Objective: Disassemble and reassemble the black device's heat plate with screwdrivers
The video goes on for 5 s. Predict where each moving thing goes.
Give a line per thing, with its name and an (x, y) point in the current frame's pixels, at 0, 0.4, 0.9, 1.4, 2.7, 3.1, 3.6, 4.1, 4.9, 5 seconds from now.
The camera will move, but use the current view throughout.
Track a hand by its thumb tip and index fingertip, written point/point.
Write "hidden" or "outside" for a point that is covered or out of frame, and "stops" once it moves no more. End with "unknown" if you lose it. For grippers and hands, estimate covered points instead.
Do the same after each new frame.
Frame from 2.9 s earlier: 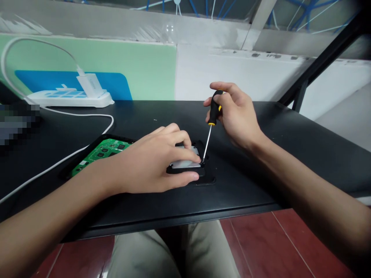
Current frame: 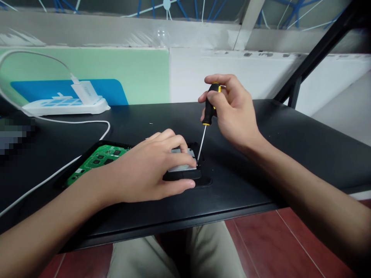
small black screw: (198, 164) (196, 164) (196, 164) (195, 164) (198, 164) (198, 164) (196, 165) (195, 164) (187, 166) (187, 166)
left hand: (192, 181)/(193, 172) (190, 184)/(190, 171) (189, 182)/(190, 171) (188, 180)/(192, 173) (190, 178)/(193, 172) (190, 179)/(193, 172) (191, 181)/(193, 172) (191, 182)/(193, 172) (193, 187)/(193, 150) (193, 192)/(194, 147)
right hand: (208, 93)/(205, 82) (209, 91)/(206, 78) (210, 89)/(207, 76) (207, 81)/(207, 75) (208, 85)/(209, 77) (205, 86)/(209, 77) (208, 88)/(210, 75) (207, 88)/(209, 76) (208, 103)/(195, 56) unknown

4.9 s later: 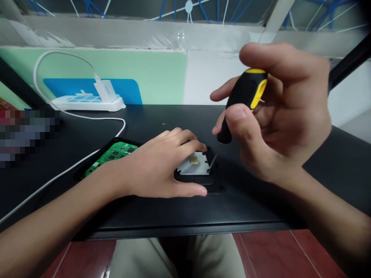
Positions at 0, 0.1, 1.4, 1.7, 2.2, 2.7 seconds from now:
black and yellow screwdriver: (231, 120) (231, 121) (229, 120) (238, 126) (235, 124) (229, 121)
left hand: (205, 192)/(207, 154) (205, 198)/(208, 151) (207, 195)/(195, 166) stops

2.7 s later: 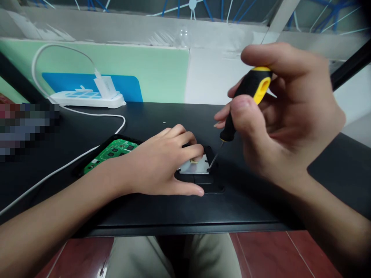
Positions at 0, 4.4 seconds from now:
left hand: (205, 195)/(194, 164) (200, 198)/(201, 150)

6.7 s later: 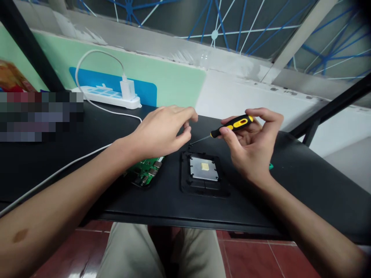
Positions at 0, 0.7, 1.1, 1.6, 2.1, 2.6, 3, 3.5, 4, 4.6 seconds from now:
small black screw: (189, 146) (191, 146) (194, 159) (194, 166) stops
left hand: (187, 128)/(193, 124) (179, 140)/(184, 140) (177, 145)/(183, 151) (178, 146)/(184, 152) (180, 148)/(185, 154) (182, 151)/(186, 164) (183, 152)/(186, 163) (183, 152)/(188, 162) (183, 155)/(189, 168) (182, 153)/(189, 163)
right hand: (219, 132)/(244, 117) (223, 130)/(247, 115) (228, 124)/(242, 111) (222, 127)/(232, 113) (222, 126)/(232, 113) (225, 126)/(233, 112) stops

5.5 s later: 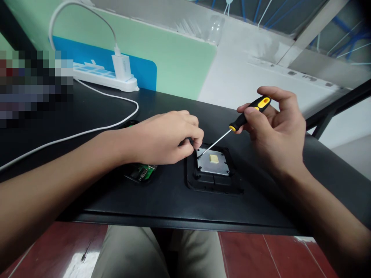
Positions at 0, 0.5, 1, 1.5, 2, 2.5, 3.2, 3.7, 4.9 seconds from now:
black and yellow screwdriver: (238, 123) (239, 123) (249, 120) (242, 125) (243, 125) (253, 121) stops
left hand: (188, 142)/(194, 152) (190, 145)/(196, 162) (189, 147)/(196, 163) (190, 147)/(195, 162) (187, 148)/(197, 161) (190, 150)/(192, 161) (189, 149)/(192, 162) (190, 150)/(193, 163) (190, 151)/(192, 167)
right hand: (241, 110)/(256, 92) (242, 109)/(257, 91) (255, 112)/(278, 76) (242, 127)/(288, 73) (240, 124)/(284, 72) (260, 117)/(304, 69) (259, 121)/(303, 69) (249, 131)/(300, 73) (254, 124)/(316, 59)

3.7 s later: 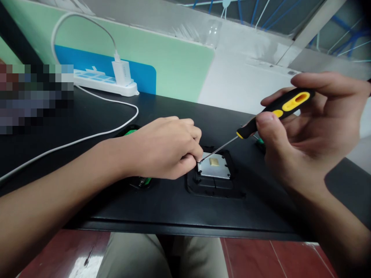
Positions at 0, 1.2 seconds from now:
right hand: (247, 135)/(297, 77) (252, 129)/(311, 65)

